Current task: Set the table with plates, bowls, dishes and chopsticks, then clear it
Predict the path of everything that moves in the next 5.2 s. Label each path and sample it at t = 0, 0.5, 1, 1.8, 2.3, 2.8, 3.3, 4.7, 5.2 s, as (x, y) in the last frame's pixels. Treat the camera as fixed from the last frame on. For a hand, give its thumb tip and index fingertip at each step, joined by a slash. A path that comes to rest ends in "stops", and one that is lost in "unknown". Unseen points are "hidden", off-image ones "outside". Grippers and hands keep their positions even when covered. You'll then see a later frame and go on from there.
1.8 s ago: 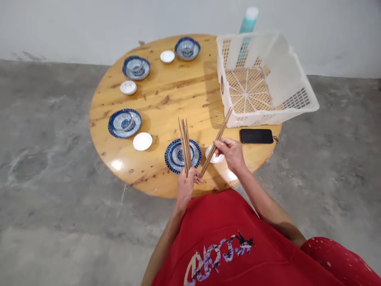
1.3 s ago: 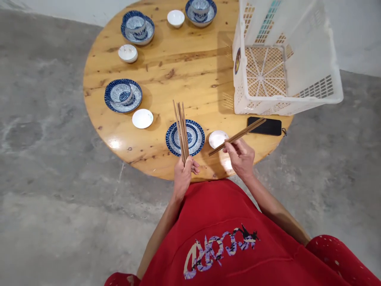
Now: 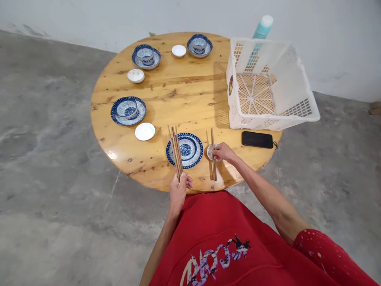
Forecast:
bunch of wooden chopsticks: (176, 155) (177, 152) (177, 153) (176, 156) (176, 156) (180, 153) (180, 153) (201, 151) (195, 158)
left hand: (185, 172)/(186, 176) (186, 170)/(187, 174) (185, 171)/(186, 176) (184, 174)/(185, 178) (184, 174)/(185, 178) (187, 173)/(188, 176) (187, 172)/(188, 176) (204, 172)/(205, 176) (201, 177)/(203, 181)
right hand: (212, 154)/(214, 156) (213, 153)/(214, 155) (214, 154)/(215, 155) (214, 154)/(214, 155) (214, 153)/(214, 156) (217, 149)/(219, 156) (215, 151)/(216, 155) (201, 151)/(204, 158) (203, 158)/(206, 165)

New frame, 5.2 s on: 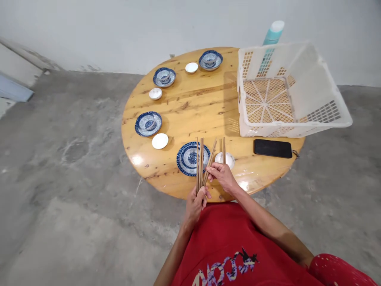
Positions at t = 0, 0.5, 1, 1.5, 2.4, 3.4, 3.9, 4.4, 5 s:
pair of wooden chopsticks: (210, 164) (210, 157) (168, 174) (163, 174) (161, 164) (156, 143) stops
bunch of wooden chopsticks: (199, 167) (167, 177) (113, 199) (94, 204) (96, 156) (101, 123) (104, 122) (103, 121) (103, 127)
left hand: (204, 187)/(207, 190) (180, 192)/(182, 193) (126, 212)/(131, 211) (103, 218)/(111, 217) (100, 171)/(104, 173) (98, 137)/(103, 140) (100, 135)/(104, 138) (98, 135)/(103, 138) (92, 140)/(98, 145)
right hand: (205, 168)/(210, 175) (204, 160)/(204, 164) (162, 180)/(163, 181) (157, 179)/(160, 181) (151, 164)/(153, 167) (155, 141)/(152, 141) (156, 142)/(152, 143) (148, 143)/(147, 145) (92, 126)/(98, 131)

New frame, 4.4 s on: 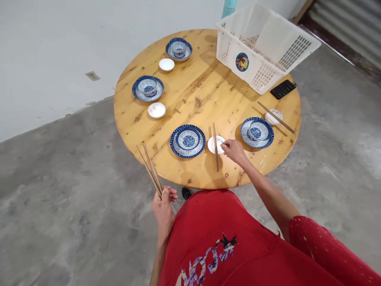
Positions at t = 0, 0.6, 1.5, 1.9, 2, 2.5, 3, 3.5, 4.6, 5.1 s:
pair of wooden chopsticks: hidden hidden (148, 188) (154, 149) (151, 142) (147, 138) (150, 128) (149, 111) stops
bunch of wooden chopsticks: (151, 171) (181, 166) (127, 191) (112, 195) (110, 192) (107, 167) (102, 141) (101, 119) (91, 100) (91, 99)
left hand: (167, 188)/(169, 189) (184, 191)/(185, 193) (134, 215)/(144, 210) (120, 214)/(131, 211) (116, 212)/(128, 209) (108, 184)/(119, 186) (98, 156)/(108, 161) (90, 133)/(99, 139) (80, 111)/(89, 118) (81, 110)/(89, 117)
right hand: (222, 147)/(220, 151) (180, 172)/(182, 175) (144, 183)/(151, 185) (149, 153)/(154, 159) (148, 148)/(152, 154) (143, 140)/(145, 146) (143, 130)/(142, 136) (149, 108)/(147, 109) stops

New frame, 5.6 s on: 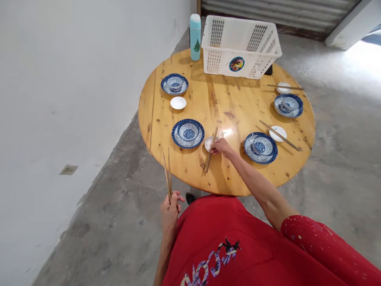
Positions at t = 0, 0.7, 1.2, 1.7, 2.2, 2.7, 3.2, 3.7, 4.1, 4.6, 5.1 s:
bunch of wooden chopsticks: (168, 176) (167, 176) (168, 176) (169, 174) (170, 175) (170, 175) (170, 173) (169, 175) (169, 175) (179, 175) (161, 145)
left hand: (175, 193)/(179, 194) (175, 192)/(178, 193) (176, 192)/(179, 194) (177, 192)/(180, 193) (177, 192)/(180, 194) (177, 192)/(180, 193) (177, 192)/(180, 193) (177, 192)/(180, 194) (177, 192)/(180, 194) (181, 197)/(186, 201) (136, 217)/(143, 212)
right hand: (210, 147)/(211, 147) (211, 147)/(212, 147) (210, 145)/(212, 146) (223, 140)/(223, 142) (221, 147)/(219, 148) (221, 149)/(219, 151) (221, 149)/(219, 150) (223, 148)/(221, 149) (223, 157)/(221, 161) (173, 173)/(177, 180) (158, 147)/(160, 151)

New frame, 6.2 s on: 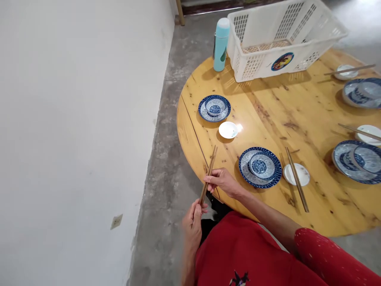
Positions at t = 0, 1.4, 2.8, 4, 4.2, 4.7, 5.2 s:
bunch of wooden chopsticks: (208, 176) (197, 156) (224, 135) stops
left hand: (199, 206)/(204, 202) (182, 160)/(188, 168) (215, 143)/(213, 148) (215, 140)/(214, 147) (215, 141)/(212, 147) (195, 139)/(195, 143) (179, 146)/(181, 149)
right hand: (203, 180)/(206, 183) (196, 146)/(197, 150) (226, 131)/(224, 132) (291, 171)/(288, 171) (293, 180)/(290, 179) (298, 180)/(301, 180) (295, 175)/(295, 177)

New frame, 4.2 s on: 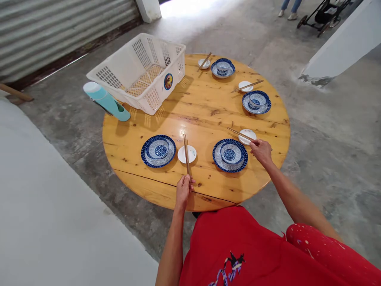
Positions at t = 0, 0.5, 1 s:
left hand: (190, 174)/(192, 179) (174, 191)/(177, 192) (167, 213)/(171, 211)

